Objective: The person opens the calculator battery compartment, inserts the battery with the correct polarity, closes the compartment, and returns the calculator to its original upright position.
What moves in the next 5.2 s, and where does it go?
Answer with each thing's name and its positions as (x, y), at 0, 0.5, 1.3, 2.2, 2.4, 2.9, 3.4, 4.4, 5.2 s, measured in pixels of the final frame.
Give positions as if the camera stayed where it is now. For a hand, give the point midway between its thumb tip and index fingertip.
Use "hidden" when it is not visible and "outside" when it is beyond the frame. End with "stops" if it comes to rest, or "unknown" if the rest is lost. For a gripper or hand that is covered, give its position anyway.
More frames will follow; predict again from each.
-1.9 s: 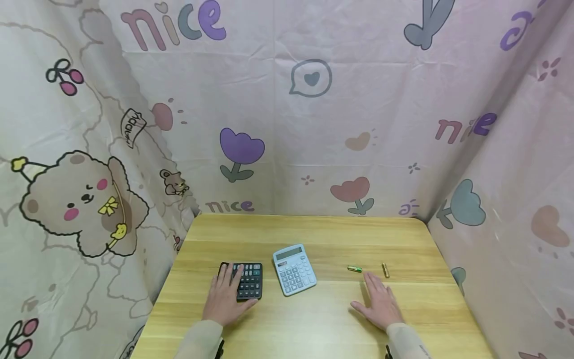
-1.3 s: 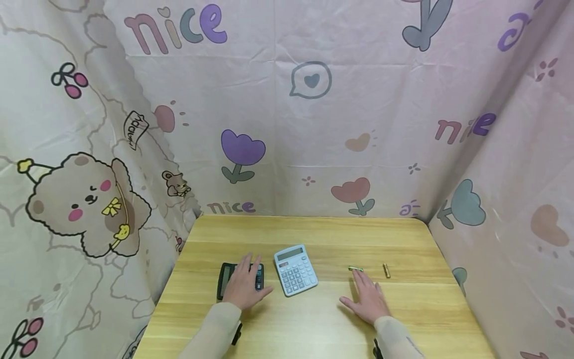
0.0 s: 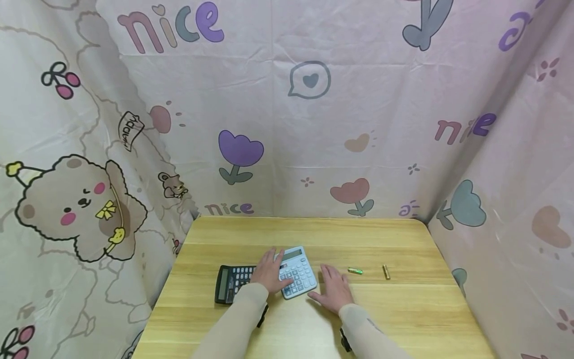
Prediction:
light blue calculator: (296, 272) (296, 272) (295, 272) (296, 271) (296, 272) (298, 271) (300, 273) (304, 279) (309, 276)

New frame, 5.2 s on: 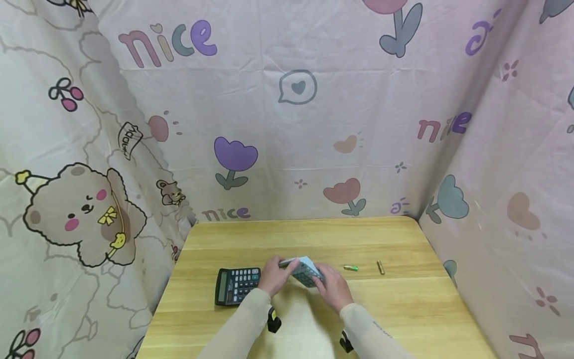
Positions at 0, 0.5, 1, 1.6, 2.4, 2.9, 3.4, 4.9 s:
light blue calculator: (304, 271) (311, 274) (314, 277) (316, 282) (319, 292) (320, 297) (324, 303) (322, 307)
left hand: (286, 264) (291, 270) (295, 275) (298, 281) (304, 294) (307, 301) (309, 308) (306, 314)
right hand: (307, 274) (315, 279) (319, 285) (323, 291) (321, 299) (322, 305) (324, 311) unknown

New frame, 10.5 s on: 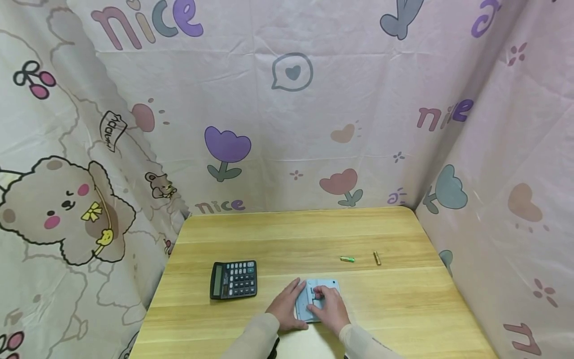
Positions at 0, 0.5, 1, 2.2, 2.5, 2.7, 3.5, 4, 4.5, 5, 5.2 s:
light blue battery cover: (310, 294) (310, 294) (311, 294) (345, 277) (358, 276) (365, 275) (384, 277) stops
right hand: (305, 302) (305, 302) (306, 302) (342, 283) (356, 281) (363, 281) (379, 283) stops

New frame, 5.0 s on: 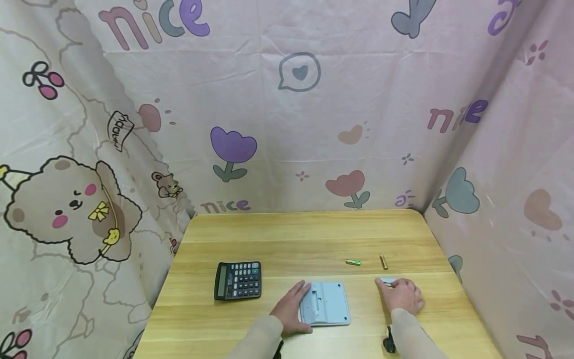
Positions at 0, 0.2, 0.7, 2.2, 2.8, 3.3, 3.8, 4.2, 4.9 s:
gold battery: (384, 262) (384, 262) (384, 262) (384, 262) (384, 262) (383, 261) (382, 261) (384, 258) (388, 251)
right hand: (381, 288) (382, 287) (387, 280) (382, 260) (379, 262) (379, 266) (380, 268) (383, 265) (387, 254)

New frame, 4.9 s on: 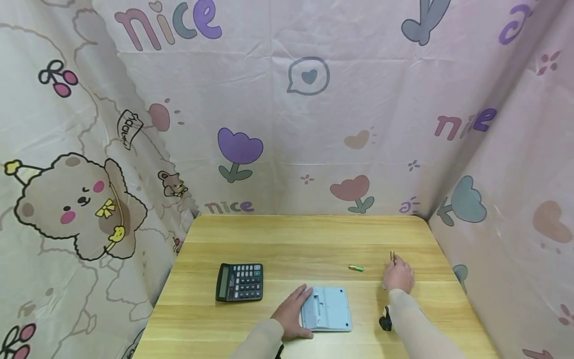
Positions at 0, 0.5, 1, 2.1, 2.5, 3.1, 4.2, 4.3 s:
gold battery: (392, 257) (389, 255) (382, 253) (359, 259) (350, 264) (338, 272) (321, 287) (320, 288)
right hand: (391, 260) (385, 258) (376, 257) (350, 263) (341, 268) (329, 277) (313, 293) (312, 294)

